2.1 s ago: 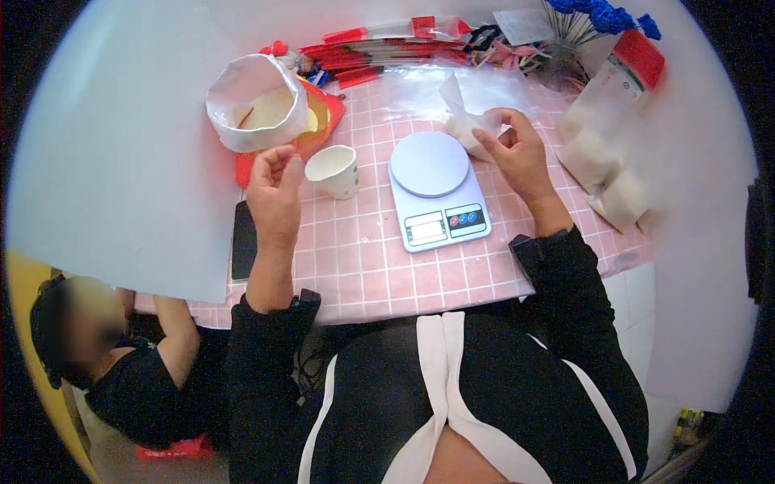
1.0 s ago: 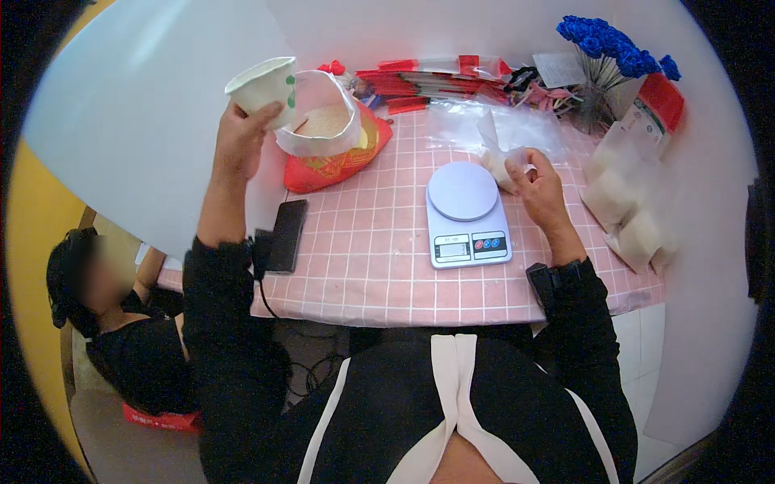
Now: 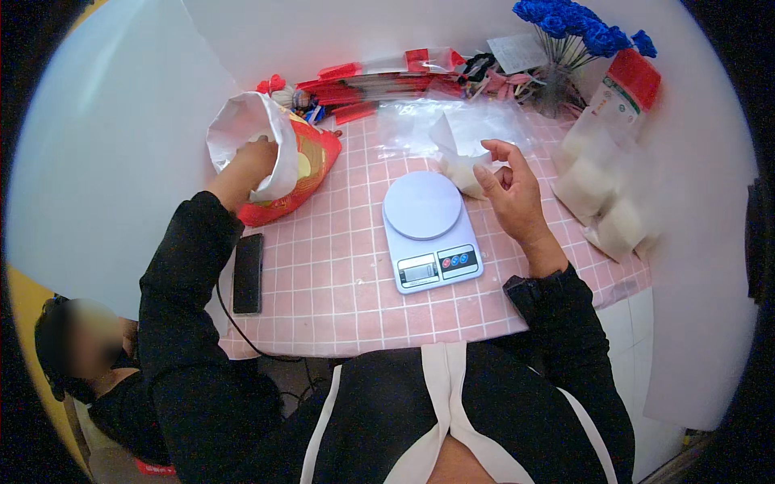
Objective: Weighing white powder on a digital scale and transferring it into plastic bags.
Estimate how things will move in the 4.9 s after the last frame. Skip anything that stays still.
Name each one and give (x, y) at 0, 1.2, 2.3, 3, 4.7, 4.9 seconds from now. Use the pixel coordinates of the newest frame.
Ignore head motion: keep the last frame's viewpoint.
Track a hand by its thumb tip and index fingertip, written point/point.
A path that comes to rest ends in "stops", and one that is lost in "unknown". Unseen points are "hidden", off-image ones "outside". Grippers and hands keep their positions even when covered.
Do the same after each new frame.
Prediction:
white paper cup with green print: hidden (226, 104) (435, 122) (458, 124) (346, 203) (352, 204)
clear plastic bag of white powder: (464, 166) (466, 168) (471, 173) (476, 174) (440, 132) (428, 175)
left hand: (277, 160)/(274, 154) (187, 95)/(230, 92) (438, 154)/(430, 134) (450, 145)/(430, 111) (361, 213)/(364, 188) (372, 217)/(374, 191)
right hand: (476, 171)/(487, 145) (480, 170)/(490, 142) (480, 173)/(490, 150) (479, 170)/(502, 129) (459, 118)/(458, 120) (435, 163)/(442, 153)

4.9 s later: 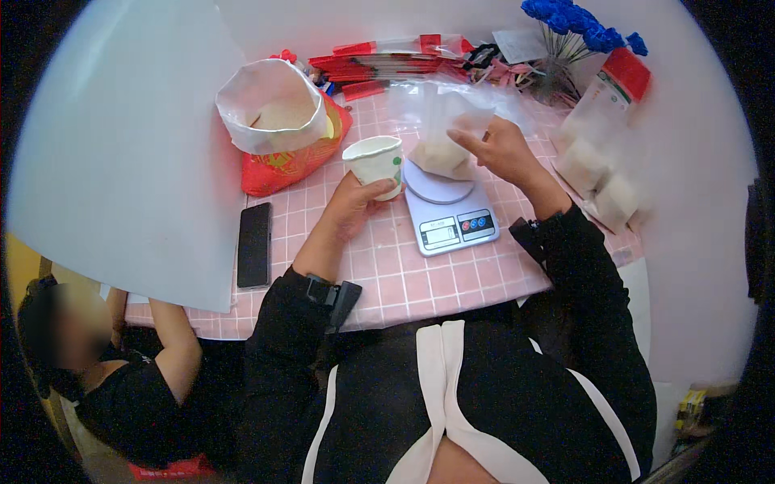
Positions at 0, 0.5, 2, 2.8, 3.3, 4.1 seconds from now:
white paper cup with green print: (375, 167) (372, 168) (378, 173) (376, 173) (359, 166) (272, 111)
clear plastic bag of white powder: (446, 145) (444, 145) (442, 148) (473, 95) (473, 136) (474, 136)
left hand: (391, 183)/(388, 161) (389, 184)/(385, 155) (380, 185)/(386, 170) (384, 187)/(384, 169) (370, 176)/(373, 156) (259, 126)/(259, 106)
right hand: (455, 133)/(457, 126) (496, 135)/(476, 117) (459, 172)/(467, 133) (490, 87)/(494, 95) (489, 141)/(500, 140) (494, 146)/(500, 145)

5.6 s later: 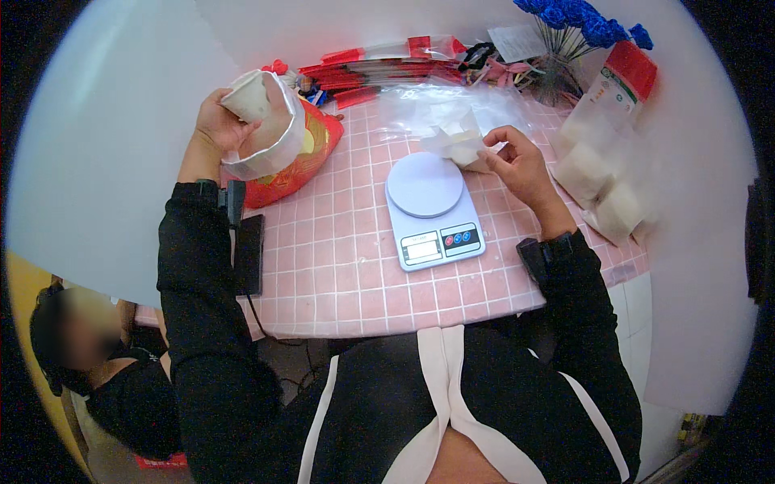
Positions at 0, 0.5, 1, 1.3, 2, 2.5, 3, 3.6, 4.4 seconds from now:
white paper cup with green print: (247, 98) (236, 92) (385, 127) (433, 130) (445, 123) (459, 115) (464, 107) (430, 93) (324, 185)
clear plastic bag of white powder: (466, 146) (463, 147) (455, 148) (472, 154) (472, 157) (479, 156) (472, 148) (468, 143) (450, 115)
left hand: (232, 89)/(257, 83) (190, 77)/(250, 69) (396, 142)/(406, 118) (446, 142)/(442, 135) (453, 147)/(429, 133) (454, 153)/(434, 111) (467, 126)/(437, 88) (431, 96)/(411, 105) (341, 190)/(332, 166)
right hand: (483, 155)/(489, 144) (473, 156)/(469, 114) (480, 157)/(480, 147) (489, 158)/(480, 150) (489, 151)/(488, 147) (488, 145)/(487, 140) (491, 136)/(491, 130) (495, 138)/(506, 131) (465, 75)/(477, 78)

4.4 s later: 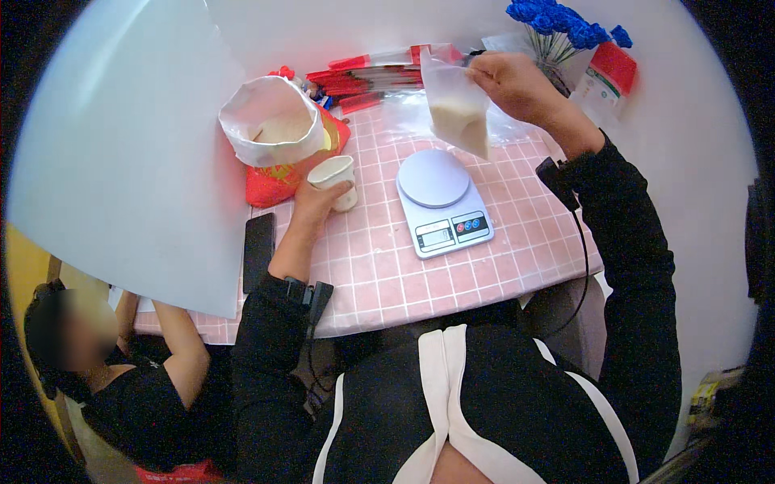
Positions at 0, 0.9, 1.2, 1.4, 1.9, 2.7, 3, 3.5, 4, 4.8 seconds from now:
clear plastic bag of white powder: (458, 111) (438, 132) (436, 142) (436, 143) (436, 143) (436, 143) (436, 143) (436, 143) (437, 143) (458, 107)
left hand: (352, 187)/(341, 165) (393, 197)/(367, 152) (433, 173)/(400, 123) (433, 171)/(398, 124) (385, 131)/(375, 119) outside outside (286, 446)/(320, 391) outside/(229, 448) (401, 97)/(391, 81)
right hand: (470, 75)/(480, 78) (462, 97)/(463, 99) (466, 116)/(463, 86) (468, 127)/(476, 95) (459, 141)/(455, 117) (470, 136)/(467, 126) (471, 135)/(465, 128) (461, 144)/(460, 122) (448, 128)/(462, 121) (468, 83)/(471, 88)

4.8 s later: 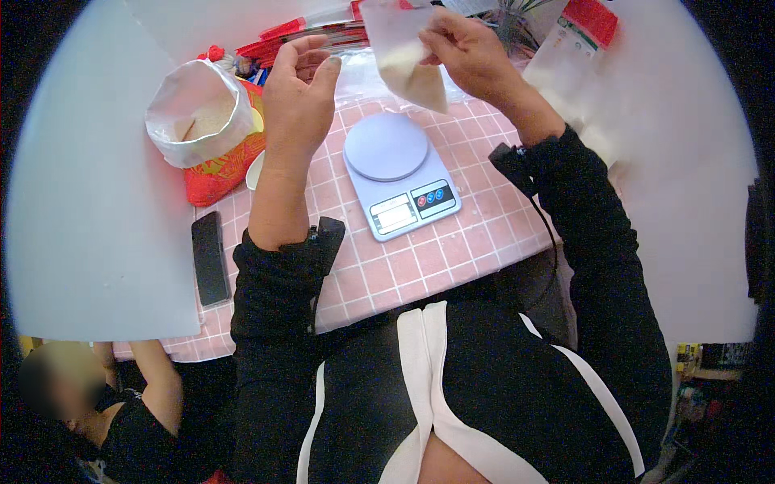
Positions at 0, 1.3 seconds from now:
white paper cup with green print: (257, 173) (298, 164)
clear plastic bag of white powder: (408, 63) (428, 103)
left hand: (336, 60)/(323, 42) (313, 183)/(299, 154)
right hand: (419, 35)/(423, 41) (448, 99)/(449, 92)

